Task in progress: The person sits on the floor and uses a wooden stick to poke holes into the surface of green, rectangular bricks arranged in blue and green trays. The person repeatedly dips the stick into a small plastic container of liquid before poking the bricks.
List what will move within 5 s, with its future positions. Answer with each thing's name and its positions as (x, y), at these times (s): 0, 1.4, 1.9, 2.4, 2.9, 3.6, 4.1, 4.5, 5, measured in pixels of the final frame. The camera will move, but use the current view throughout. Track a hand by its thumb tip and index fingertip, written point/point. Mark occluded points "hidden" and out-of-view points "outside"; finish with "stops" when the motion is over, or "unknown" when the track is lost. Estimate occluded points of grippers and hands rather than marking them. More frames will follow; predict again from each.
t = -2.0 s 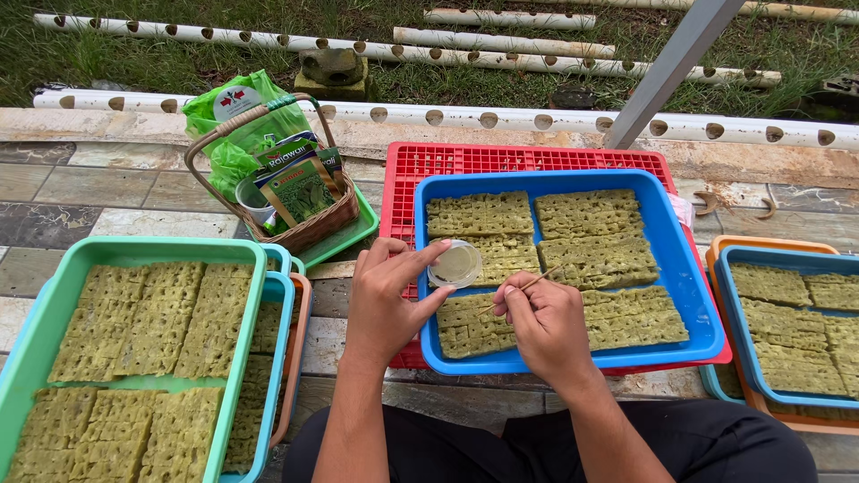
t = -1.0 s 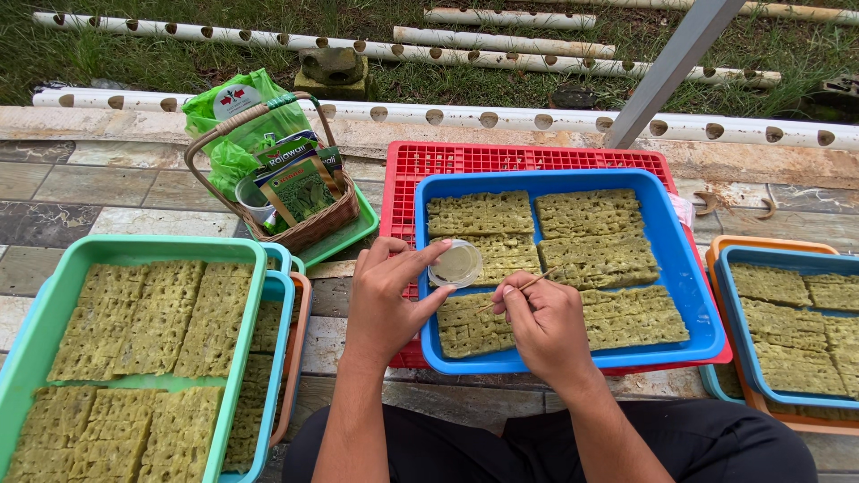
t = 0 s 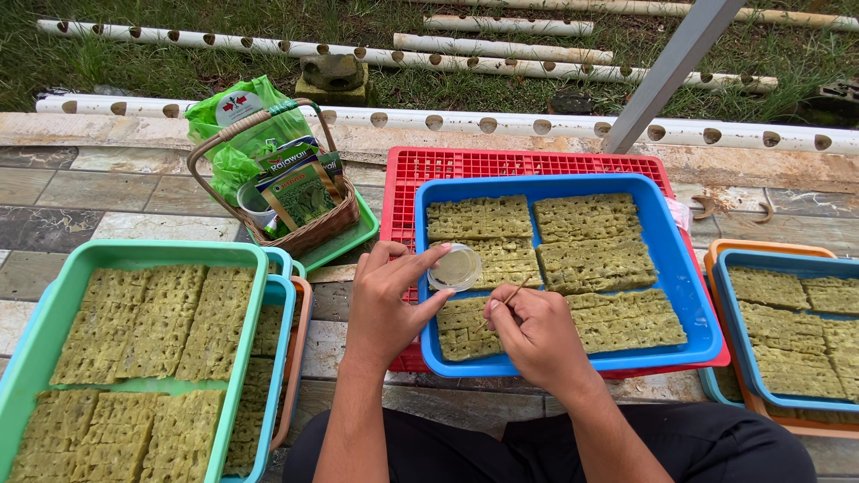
small clear plastic cup: (455, 268) (454, 269) (455, 268) (455, 269) (456, 268) (470, 281) (471, 281) (475, 282) (468, 278)
thin wooden stick: (506, 302) (525, 281) (520, 280) (522, 279) (513, 282) (534, 284) (522, 288) (527, 289) (504, 300)
left hand: (454, 289)/(447, 245) (454, 290)/(447, 246) (454, 290)/(448, 246) (455, 289)/(449, 245) (454, 288)/(449, 246) (467, 304)/(466, 258) (469, 301)/(469, 257) (472, 302)/(472, 258) (464, 298)/(465, 254)
right hand: (491, 301)/(487, 326) (515, 270)/(501, 294) (501, 276)/(490, 300) (507, 270)/(496, 295) (498, 271)/(489, 297) (518, 271)/(500, 292) (508, 277)/(492, 295) (510, 277)/(496, 297) (488, 298)/(486, 327)

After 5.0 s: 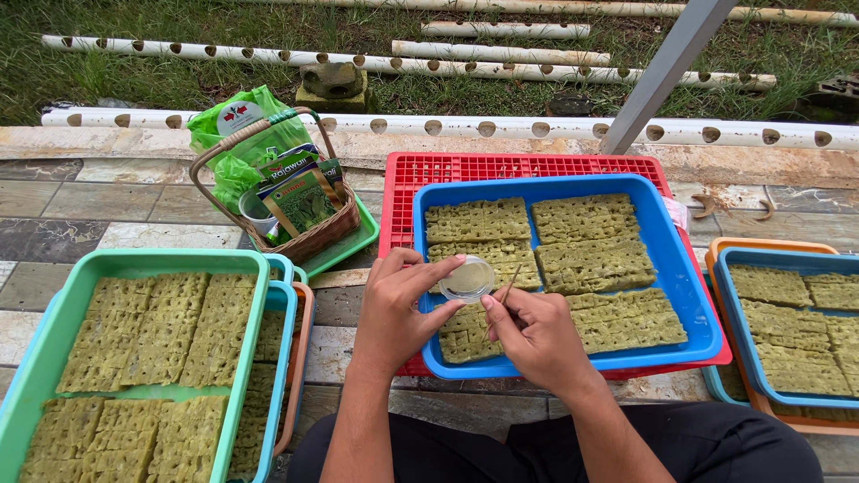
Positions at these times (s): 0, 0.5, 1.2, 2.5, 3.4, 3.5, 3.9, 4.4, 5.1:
small clear plastic cup: (467, 279) (468, 280) (467, 278) (481, 289) (464, 273) (464, 273) (464, 272) (483, 269) (492, 281)
thin wooden stick: (503, 301) (492, 306) (497, 302) (541, 297) (542, 300) (543, 299) (534, 300) (558, 268) (531, 254)
left hand: (463, 299)/(464, 256) (465, 300)/(464, 258) (464, 298)/(463, 256) (483, 311)/(479, 266) (464, 302)/(459, 246) (465, 303)/(458, 246) (465, 302)/(456, 246) (487, 298)/(462, 256) (501, 312)/(482, 240)
right hand: (488, 299)/(486, 328) (479, 302)/(483, 331) (481, 301)/(483, 330) (517, 293)/(504, 299) (519, 296)/(508, 307) (517, 296)/(508, 303) (512, 297)/(504, 302) (540, 258)/(517, 256) (492, 277)/(494, 281)

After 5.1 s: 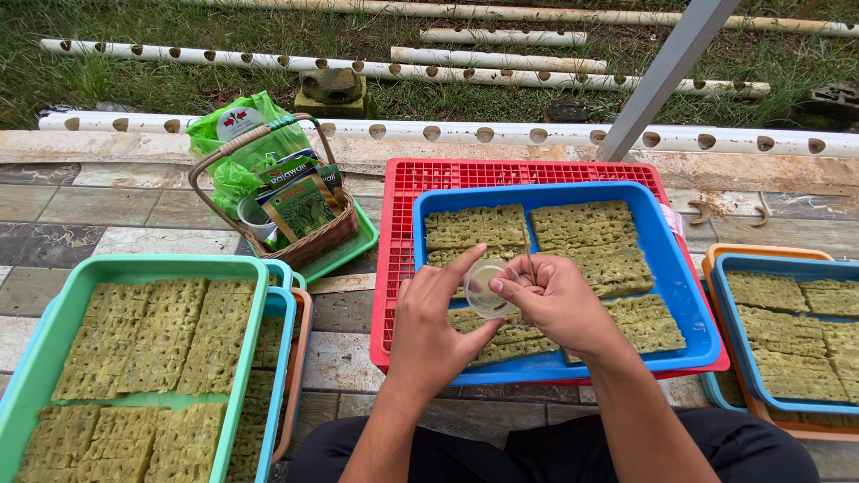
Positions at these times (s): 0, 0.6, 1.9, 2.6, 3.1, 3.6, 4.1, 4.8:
small clear plastic cup: (491, 288) (483, 292) (479, 284) (472, 290) (478, 300) (486, 303) (473, 290) (473, 291)
thin wooden stick: (530, 262) (521, 261) (568, 260) (572, 306) (562, 317) (559, 328) (559, 333) (548, 340)
left hand: (500, 319)/(482, 247) (500, 308)/(482, 263) (495, 308)/(471, 256) (483, 313)/(472, 262) (490, 332)/(483, 273) (496, 329)/(490, 280) (483, 318)/(473, 265) (487, 318)/(473, 264)
right hand: (491, 284)/(494, 288) (480, 295)/(488, 292) (530, 258)/(518, 249) (588, 297)/(559, 297) (562, 311)/(544, 314) (554, 320)/(536, 322) (562, 325)/(542, 333) (542, 334)/(527, 352)

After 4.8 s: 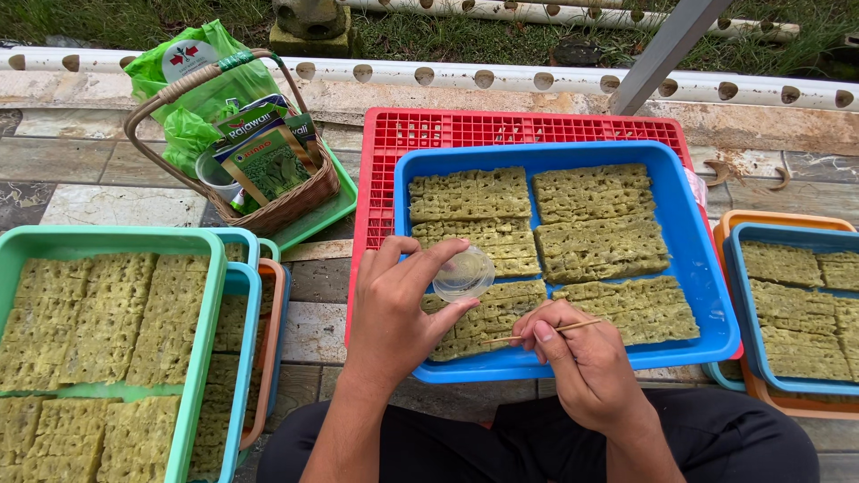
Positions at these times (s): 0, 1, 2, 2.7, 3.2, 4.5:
small clear plastic cup: (463, 272) (443, 258) stops
thin wooden stick: (548, 330) (546, 326) (545, 323) (544, 321) (554, 321) (567, 309)
left hand: (478, 302)/(463, 242) (464, 285)/(438, 230) stops
right hand: (541, 325)/(522, 342) (546, 321)/(526, 332) (547, 316)/(532, 346) (548, 313)/(523, 322) (558, 312)/(536, 324) (572, 296)/(547, 310)

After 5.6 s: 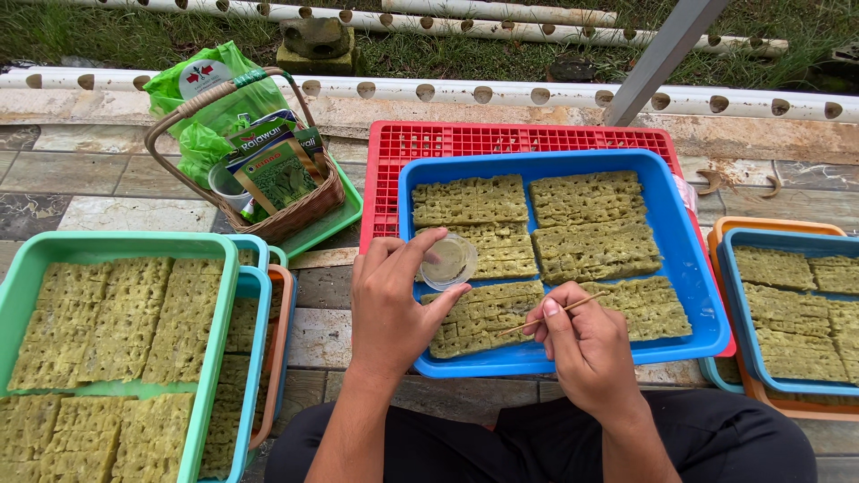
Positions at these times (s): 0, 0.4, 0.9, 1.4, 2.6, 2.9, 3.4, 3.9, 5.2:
thin wooden stick: (552, 314) (549, 311) (548, 319) (547, 328) (526, 351) (528, 351) (525, 355) (522, 347) (546, 338)
right hand: (550, 302)/(532, 327) (541, 300)/(539, 318) (540, 309)/(531, 328) (540, 319)/(526, 331) (514, 349)/(508, 348) (517, 348)/(515, 348) (514, 352)/(514, 354) (513, 345)/(510, 344) (536, 326)/(527, 339)

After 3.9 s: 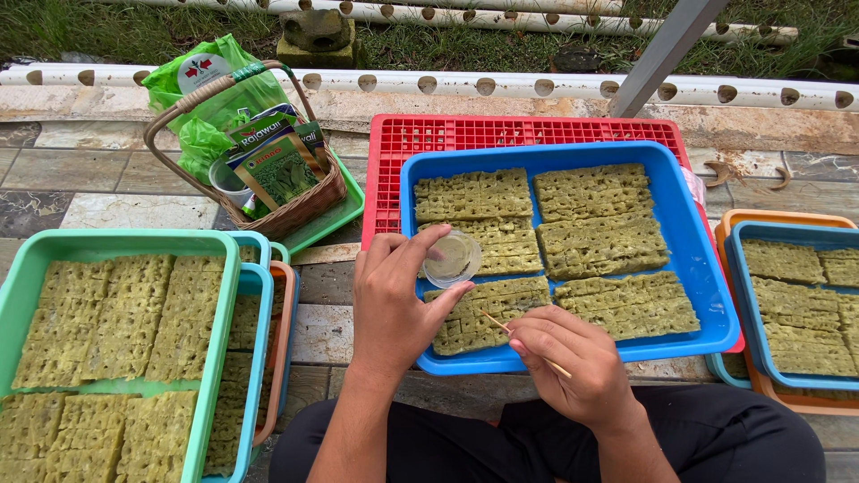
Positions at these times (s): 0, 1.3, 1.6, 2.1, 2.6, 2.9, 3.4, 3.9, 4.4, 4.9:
small clear plastic cup: (450, 258) (451, 259) (452, 258) (476, 282) (477, 285) (474, 282) (479, 289) (482, 289) (463, 267) (459, 263)
thin wooden stick: (526, 343) (551, 334) (564, 336) (559, 332) (557, 330) (591, 325) (555, 322) (555, 319) (582, 312) (562, 309)
left hand: (471, 286)/(447, 230) (471, 287)/(448, 231) (471, 287)/(449, 230) (489, 312)/(484, 256) (489, 317)/(487, 256) (487, 316)/(483, 249) (482, 319)/(494, 261) (482, 320)/(496, 263) (477, 296)/(468, 238) (474, 290)/(461, 232)
right hand: (517, 342)/(514, 341) (540, 323)/(530, 335) (553, 324)/(539, 334) (555, 329)/(538, 327) (554, 326)/(538, 325) (595, 317)/(579, 314) (548, 316)/(537, 315) (553, 313)/(538, 312) (580, 301)/(561, 304) (556, 300)/(542, 306)

